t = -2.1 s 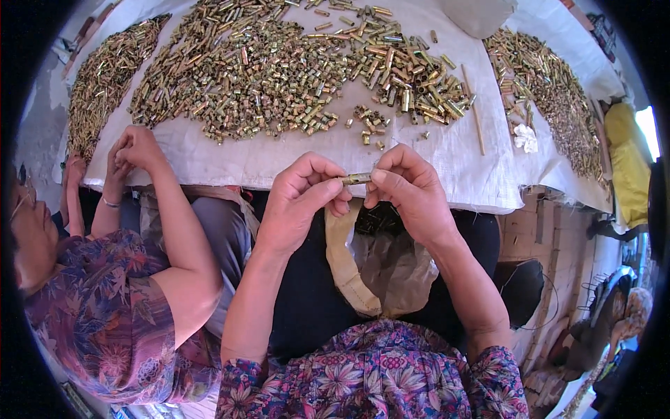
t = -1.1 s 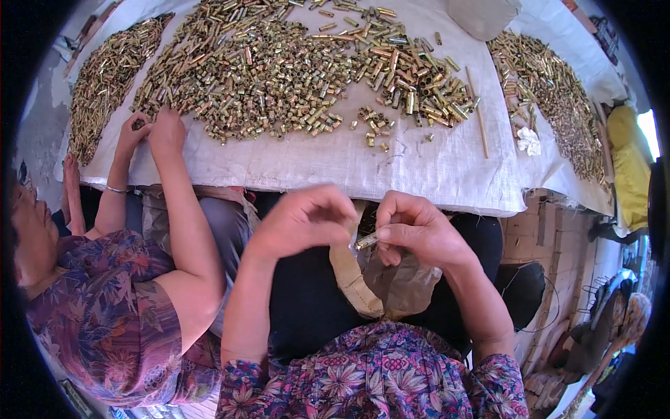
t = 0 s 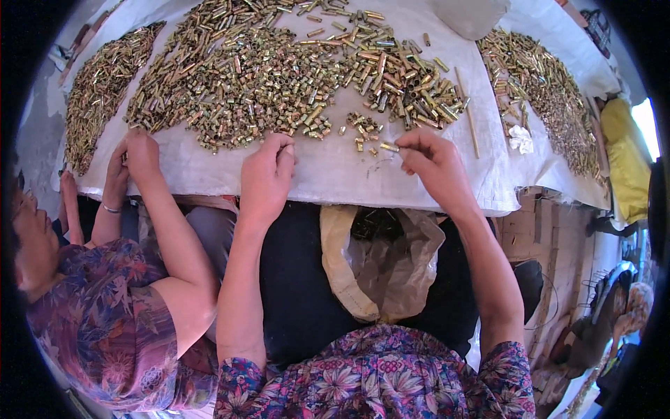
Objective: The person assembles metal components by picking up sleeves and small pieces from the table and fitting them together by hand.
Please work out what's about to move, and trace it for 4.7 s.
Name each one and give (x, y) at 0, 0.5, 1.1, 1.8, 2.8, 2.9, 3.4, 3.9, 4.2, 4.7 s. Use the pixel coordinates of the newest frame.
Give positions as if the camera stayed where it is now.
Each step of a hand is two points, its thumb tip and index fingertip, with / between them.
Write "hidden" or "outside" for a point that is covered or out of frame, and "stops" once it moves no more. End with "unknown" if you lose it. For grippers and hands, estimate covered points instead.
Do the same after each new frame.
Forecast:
brass-colored metal sleeve: (390, 148) (364, 196) (366, 236) hidden hidden hidden hidden hidden hidden hidden
brass-colored metal sleeve: hidden (420, 134) (420, 134) (427, 130) (412, 152) (411, 154) (386, 181) (366, 213) (388, 201) (369, 204)
left hand: (291, 152)/(289, 149) (338, 194)/(340, 190) (357, 248)/(359, 222) (314, 151)/(302, 143) (328, 143)/(311, 137) (328, 139)/(311, 135) (336, 177)/(336, 175) (347, 198)/(347, 193) (347, 201)/(346, 194) (348, 203)/(351, 200)
right hand: (407, 152)/(402, 146) (383, 191)/(375, 189) (378, 227)/(373, 227) (429, 135)/(433, 123) (422, 144)/(428, 144) (423, 145)/(424, 143) (400, 181)/(398, 178) (372, 220)/(366, 198) (387, 200)/(384, 190) (386, 196)/(385, 196)

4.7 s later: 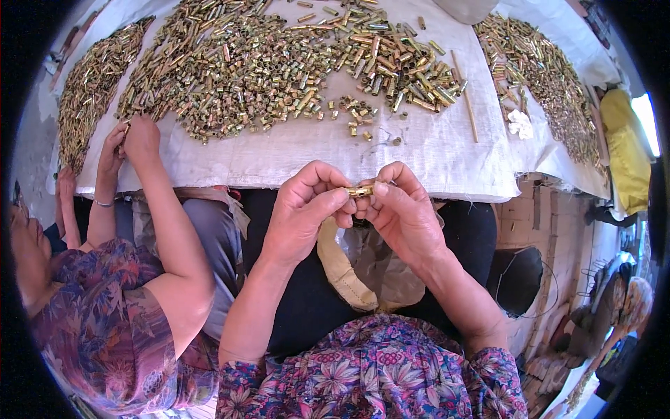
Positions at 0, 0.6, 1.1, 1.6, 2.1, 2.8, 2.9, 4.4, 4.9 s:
brass-colored metal sleeve: (363, 191) (372, 224) hidden hidden hidden hidden hidden hidden hidden
brass-colored metal sleeve: (397, 102) (397, 102) (395, 105) (394, 108) (380, 160) (374, 182) (374, 184) hidden hidden
small metal cone nut: hidden hidden hidden hidden (342, 163) (361, 185) (363, 185) hidden hidden
small metal cone nut: hidden hidden hidden (361, 139) (361, 139) (361, 139) (361, 139) (356, 141) (330, 142)
left hand: (342, 190)/(345, 187) (360, 235)/(363, 215) (337, 145)/(329, 135) (348, 135)/(341, 125) (336, 159)/(335, 161) (353, 183)/(355, 179) (354, 184)/(355, 179) (361, 152)/(353, 134) (344, 152)/(336, 140)
right hand: (382, 182)/(381, 182) (385, 213)/(381, 211) (400, 100)/(407, 92) (396, 115)/(397, 98) (392, 166)/(381, 153) (389, 174)/(387, 177) (388, 175)/(386, 179) (414, 95)/(418, 89) (410, 97)/(411, 88)

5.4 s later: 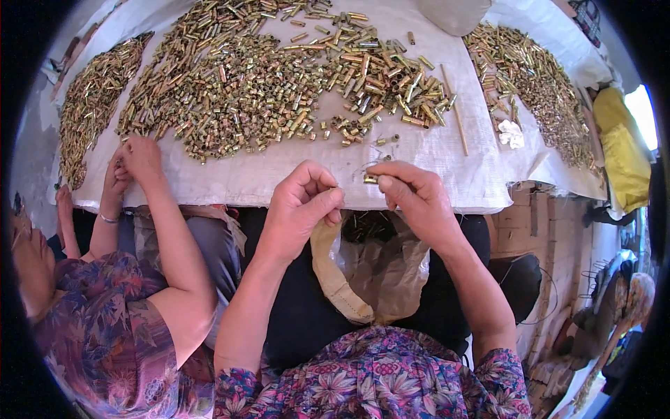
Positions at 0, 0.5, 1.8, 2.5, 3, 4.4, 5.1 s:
brass-colored metal sleeve: (373, 179) (352, 202) hidden hidden hidden hidden hidden
brass-colored metal sleeve: (415, 122) (415, 122) (415, 121) (411, 121) (382, 174) (361, 231) hidden
small metal cone nut: (330, 180) (340, 203) hidden hidden hidden hidden hidden
small metal cone nut: hidden hidden hidden hidden (341, 175) (356, 232) hidden
left hand: (339, 190)/(332, 189) (334, 203)/(337, 198) (326, 183)/(320, 173) (344, 148)/(341, 137) (342, 180)/(335, 173) (352, 232)/(353, 224) (324, 143)/(318, 133)
right hand: (382, 182)/(373, 171) (364, 202)/(362, 198) (427, 132)/(429, 126) (417, 130)/(408, 113) (396, 165)/(389, 163) (377, 220)/(372, 226) (399, 144)/(400, 142)

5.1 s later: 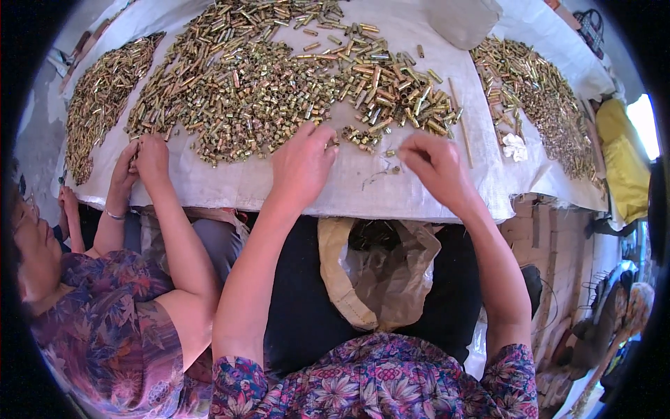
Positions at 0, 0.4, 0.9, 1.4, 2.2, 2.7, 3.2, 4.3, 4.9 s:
brass-colored metal sleeve: hidden hidden (392, 143) (387, 184) (360, 206) (372, 242) (377, 238) hidden hidden
brass-colored metal sleeve: hidden hidden hidden (376, 133) (376, 133) (376, 133) (376, 133) (372, 143) (364, 205)
small metal cone nut: hidden hidden (332, 136) (337, 158) (348, 207) (364, 244) hidden hidden hidden
small metal cone nut: hidden hidden hidden hidden hidden hidden hidden (319, 150) (354, 203)
left hand: (334, 153)/(328, 143) (334, 148)/(325, 138) (334, 144)/(325, 137) (330, 156)/(330, 155) (341, 207)/(341, 204) (358, 247)/(358, 237) (368, 241)/(366, 230) (319, 156)/(314, 149) (352, 206)/(357, 189)
right hand: (407, 156)/(407, 154) (388, 129)/(385, 125) (400, 149)/(395, 137) (399, 171)/(396, 168) (376, 203)/(375, 202) (386, 233)/(386, 233) (389, 231)/(390, 231) (383, 150)/(385, 142) (378, 206)/(375, 202)

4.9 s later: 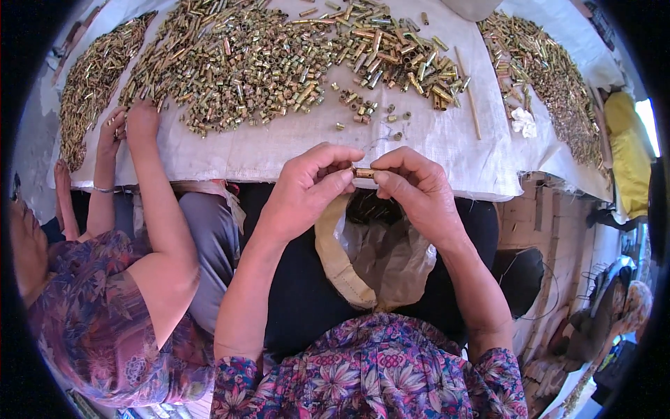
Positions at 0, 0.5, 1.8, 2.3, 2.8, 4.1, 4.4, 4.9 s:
brass-colored metal sleeve: (364, 173) (379, 188) (370, 220) hidden hidden hidden hidden hidden
left hand: (350, 175)/(356, 157) (344, 174)/(348, 166) (359, 227)/(359, 211) (270, 294)/(265, 289) (272, 323)/(273, 326) (259, 347)/(259, 348) (270, 329)/(269, 331) (298, 163)/(286, 139)
right hand: (380, 176)/(376, 172) (380, 190)/(378, 178) (385, 210)/(385, 212) (387, 223)/(391, 212) (399, 313)/(401, 308) (401, 310)/(401, 307) (441, 221)/(441, 216) (444, 102)/(465, 86)

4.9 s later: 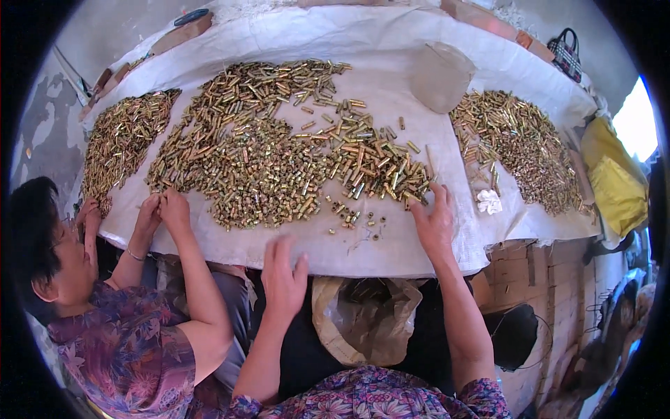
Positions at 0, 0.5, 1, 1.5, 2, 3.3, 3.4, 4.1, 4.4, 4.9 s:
left hand: (302, 259)/(293, 240) (282, 154)/(269, 142) (305, 152)/(300, 143) (333, 185)/(334, 175) (309, 133)/(297, 116) (362, 226)/(365, 187) (361, 222)/(362, 185) (339, 200)/(332, 200) (322, 251)/(315, 246) (329, 240)/(319, 232)
right hand: (416, 201)/(433, 183) (403, 191)/(423, 174) (394, 186)/(412, 167) (392, 191)/(409, 170) (392, 190)/(413, 168) (393, 233)/(407, 197) (394, 234)/(408, 198) (397, 233)/(396, 223) (400, 234)/(401, 223) (392, 240)/(393, 224)

